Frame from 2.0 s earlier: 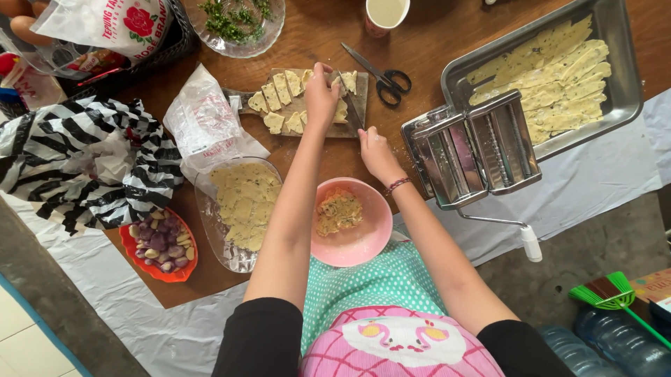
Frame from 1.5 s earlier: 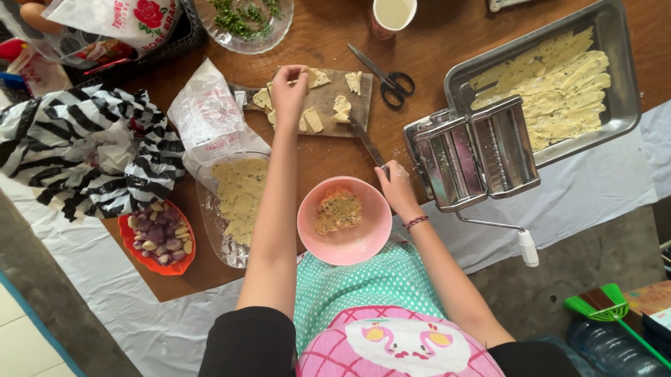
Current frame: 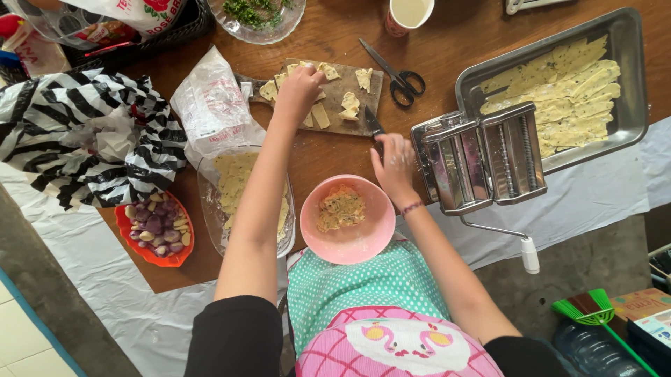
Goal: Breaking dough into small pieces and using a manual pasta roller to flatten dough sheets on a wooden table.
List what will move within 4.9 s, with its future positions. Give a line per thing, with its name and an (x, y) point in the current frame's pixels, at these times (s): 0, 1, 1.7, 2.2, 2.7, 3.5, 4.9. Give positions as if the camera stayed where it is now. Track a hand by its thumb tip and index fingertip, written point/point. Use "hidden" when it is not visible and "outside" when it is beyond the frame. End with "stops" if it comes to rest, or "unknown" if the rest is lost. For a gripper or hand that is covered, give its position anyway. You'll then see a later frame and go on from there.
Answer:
kitchen knife: (376, 130) hidden hidden hidden hidden hidden (384, 145)
small squarish dough piece: (350, 102) (335, 109) hidden hidden hidden (332, 101) (332, 96)
small oblong dough piece: (349, 114) (349, 114) (337, 114) (340, 121) stops
left hand: (317, 91)/(319, 83) (307, 176)/(311, 171) (301, 184)/(305, 180) (300, 187)/(305, 182) stops
right hand: (372, 148)/(376, 139) (330, 113)/(328, 98) (330, 113)/(325, 108) (336, 122)/(327, 113) (334, 121)/(323, 115) (334, 106)/(326, 104) (356, 79)/(361, 59)

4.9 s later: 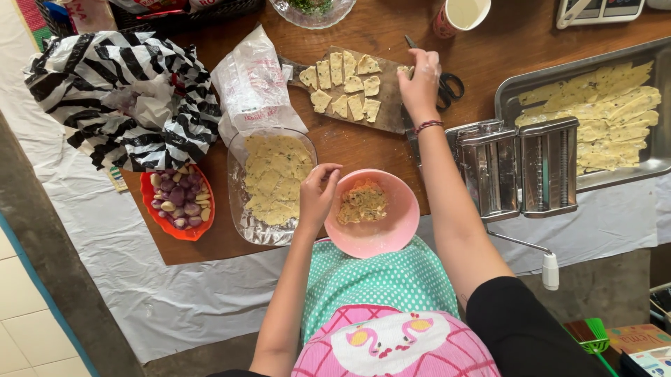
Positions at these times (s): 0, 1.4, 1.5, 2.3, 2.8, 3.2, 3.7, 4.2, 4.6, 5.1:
lump of herb dough: (362, 204) (362, 204) (362, 204) (362, 204) (370, 198) (364, 207) (358, 207) (355, 192) (363, 198) (368, 193)
small triangular dough piece: (405, 72) (389, 68) stops
left hand: (338, 172)/(342, 169) (335, 177)/(341, 173) (341, 179)/(346, 175) (368, 216)/(358, 187) (360, 197)/(357, 188) (358, 196)/(355, 188) (357, 202)/(351, 199) (353, 206)/(357, 195) (357, 201)/(361, 197) (358, 193)/(354, 186)
right hand: (400, 71)/(408, 51) (390, 61)/(393, 52) (398, 64)/(399, 55) (412, 221)/(409, 215) (403, 231)/(399, 225) (372, 234)/(371, 202) (371, 209)/(367, 197) (359, 202)/(360, 190) (371, 195)/(367, 191) (377, 195)/(371, 190)

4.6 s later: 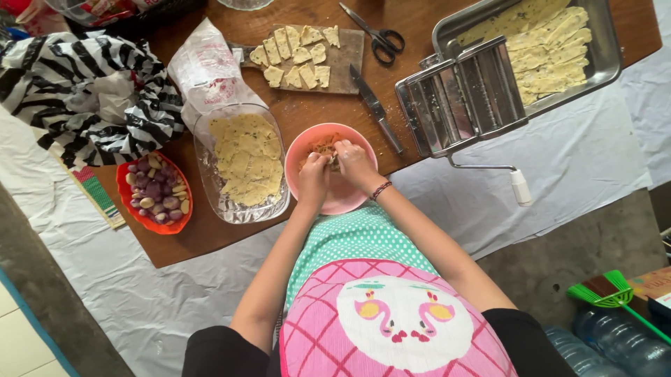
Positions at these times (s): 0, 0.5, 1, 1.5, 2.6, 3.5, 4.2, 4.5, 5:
lump of herb dough: (333, 160) (335, 150) (338, 141) (342, 156) (335, 155) (353, 172) (357, 168) (365, 168) (396, 161)
left hand: (329, 164)/(331, 159) (328, 156)/(323, 150) (341, 146)/(341, 140) (346, 151)/(344, 146) (333, 154)/(339, 147) (360, 155)/(351, 181) (354, 158)/(351, 180) (368, 166)/(351, 189) (399, 143)/(388, 158)
right hand: (341, 155)/(337, 153) (340, 144)/(333, 140) (340, 143)/(340, 129) (342, 160)/(341, 157) (329, 164)/(340, 142) (361, 172)/(360, 178) (356, 163)/(359, 180) (382, 154)/(372, 179) (417, 153)/(403, 173)

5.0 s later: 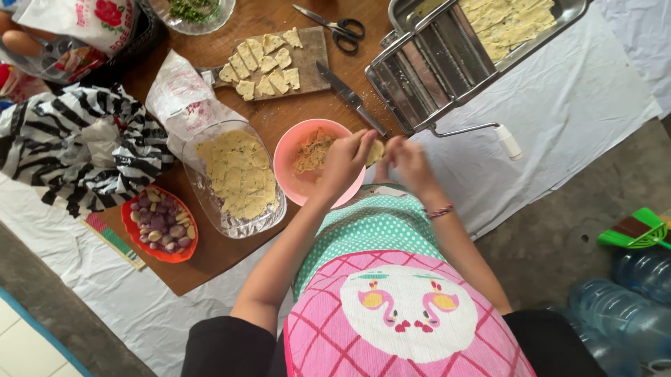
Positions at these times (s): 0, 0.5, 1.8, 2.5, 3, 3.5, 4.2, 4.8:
pasta roller crank with white grip: (497, 126) (496, 128) (418, 174) (488, 137) (465, 138) (428, 147) (441, 168) (473, 132)
lump of herb dough: (374, 152) (433, 83) (422, 81) stops
left hand: (375, 133)/(370, 150) (432, 88)/(425, 83) (376, 74)/(374, 64) (379, 70)/(397, 76) (389, 80)/(403, 86) (390, 92)/(397, 100) (393, 95)/(390, 94) (394, 104)/(389, 97)
right hand: (398, 139)/(389, 161) (491, 135)/(499, 132) (407, 187)/(415, 185) (483, 140)/(497, 141) (474, 122)/(465, 139) (436, 139)/(433, 155) (447, 164)/(444, 199) (492, 121)/(479, 141)

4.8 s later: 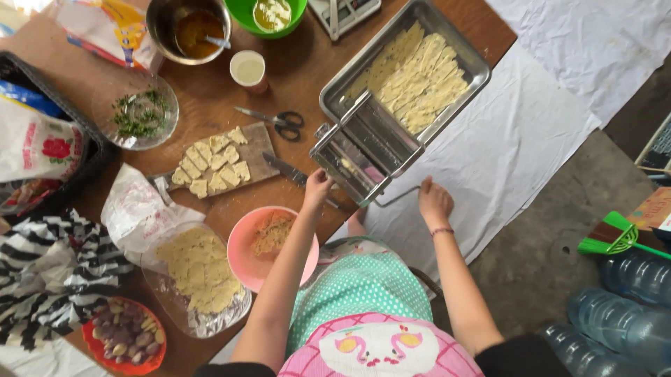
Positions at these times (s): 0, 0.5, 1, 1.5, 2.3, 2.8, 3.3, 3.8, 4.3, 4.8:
kitchen knife: (297, 176) (297, 176) (297, 176) (297, 176) (297, 176) (294, 171) (293, 160) (281, 166) (275, 166) (294, 169)
pasta roller crank with white grip: (417, 187) (368, 233) (421, 179) stops
lump of herb dough: (347, 167) (325, 179) (316, 186) (268, 241) (261, 219) (233, 191) (258, 153) (252, 157) (253, 157) (245, 163)
left hand: (340, 173)/(335, 166) (329, 180)/(323, 169) (327, 189)/(322, 168) (298, 227)/(304, 210) (278, 213)/(282, 205) (249, 188)/(248, 177) (271, 152)/(259, 148) (266, 167)/(255, 154) (265, 167)/(255, 154) (259, 161)/(248, 148)
right hand: (430, 177)/(424, 194) (367, 238)/(365, 256) (426, 169)/(426, 180) (306, 214)/(274, 218) (269, 155)/(263, 161) (315, 195)/(319, 186) (304, 179)/(309, 180) (293, 178)/(306, 177) (287, 179)/(298, 177) (306, 184)/(316, 187)

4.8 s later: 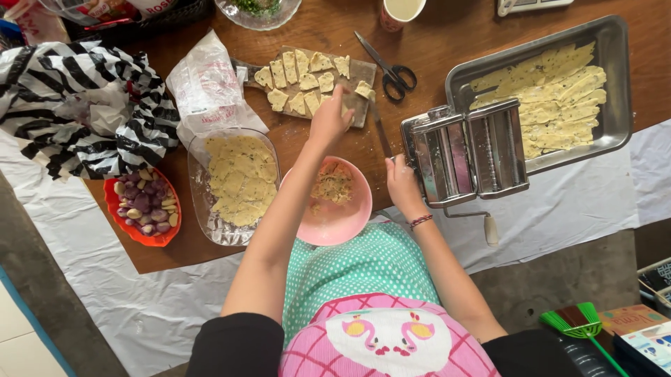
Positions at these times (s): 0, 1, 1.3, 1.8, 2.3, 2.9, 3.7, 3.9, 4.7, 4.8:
kitchen knife: (384, 139) (364, 128) (367, 130) (385, 162) (382, 145) (381, 144) (382, 137) (381, 134) (379, 149) (379, 149)
small dough wedge: (365, 90) (365, 90) (365, 90) (365, 90) (365, 90) (365, 90) (365, 90) (365, 90) (352, 95) (351, 96)
left hand: (355, 113)/(351, 93) (352, 113)/(344, 99) (351, 113)/(343, 101) (359, 109)/(350, 91) (349, 116)/(339, 93) (349, 108)/(341, 93) (339, 116)/(338, 103) (340, 115)/(339, 107) (300, 184)/(303, 181) (301, 182)/(303, 180)
right hand: (387, 161)/(392, 167) (371, 146)/(381, 149) (370, 151)/(379, 154) (388, 179)/(394, 186) (384, 162)/(389, 169) (382, 153)/(385, 162) (377, 162)/(387, 161) (373, 153)/(382, 146) (349, 102)/(355, 88) (347, 100)/(353, 92)

